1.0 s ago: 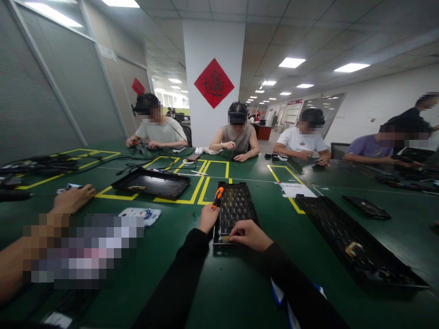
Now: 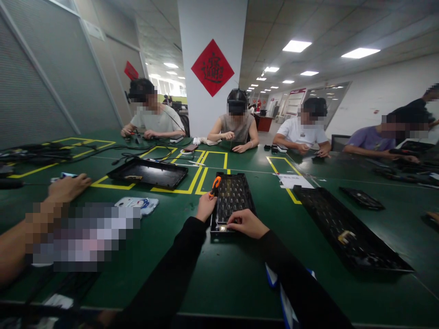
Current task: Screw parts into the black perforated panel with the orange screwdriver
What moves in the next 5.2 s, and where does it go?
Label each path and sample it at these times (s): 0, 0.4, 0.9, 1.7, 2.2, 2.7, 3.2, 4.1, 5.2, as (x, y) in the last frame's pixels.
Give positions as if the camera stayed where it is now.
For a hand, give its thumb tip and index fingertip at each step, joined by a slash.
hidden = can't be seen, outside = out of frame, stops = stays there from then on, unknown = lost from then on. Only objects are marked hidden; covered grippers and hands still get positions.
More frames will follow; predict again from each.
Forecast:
right hand: (229, 228)/(229, 226) (228, 228)/(229, 227) (228, 228)/(228, 227) (229, 228)/(229, 227) (229, 228)/(229, 227) (229, 228)/(229, 227) (235, 206)/(235, 206) (220, 225)/(219, 225) (221, 224)/(219, 224)

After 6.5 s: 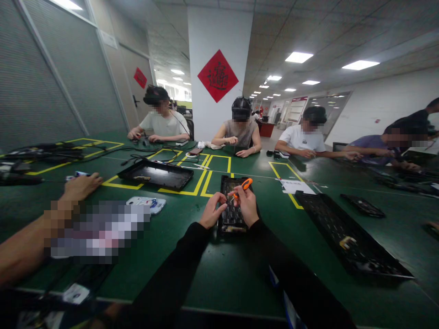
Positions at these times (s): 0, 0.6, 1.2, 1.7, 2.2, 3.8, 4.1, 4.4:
orange and black screwdriver: (241, 189) (241, 198) (238, 200) stops
left hand: (227, 203)/(228, 200) (232, 222)/(231, 221) (231, 219)/(233, 218) (231, 219)/(231, 219) (231, 220)/(230, 220) stops
right hand: (240, 188)/(234, 190) (242, 198)/(234, 197) (236, 202)/(233, 200) (236, 202)/(233, 200) (235, 202)/(232, 200) (232, 206)/(232, 199) (231, 205)/(235, 202) (232, 204)/(235, 204)

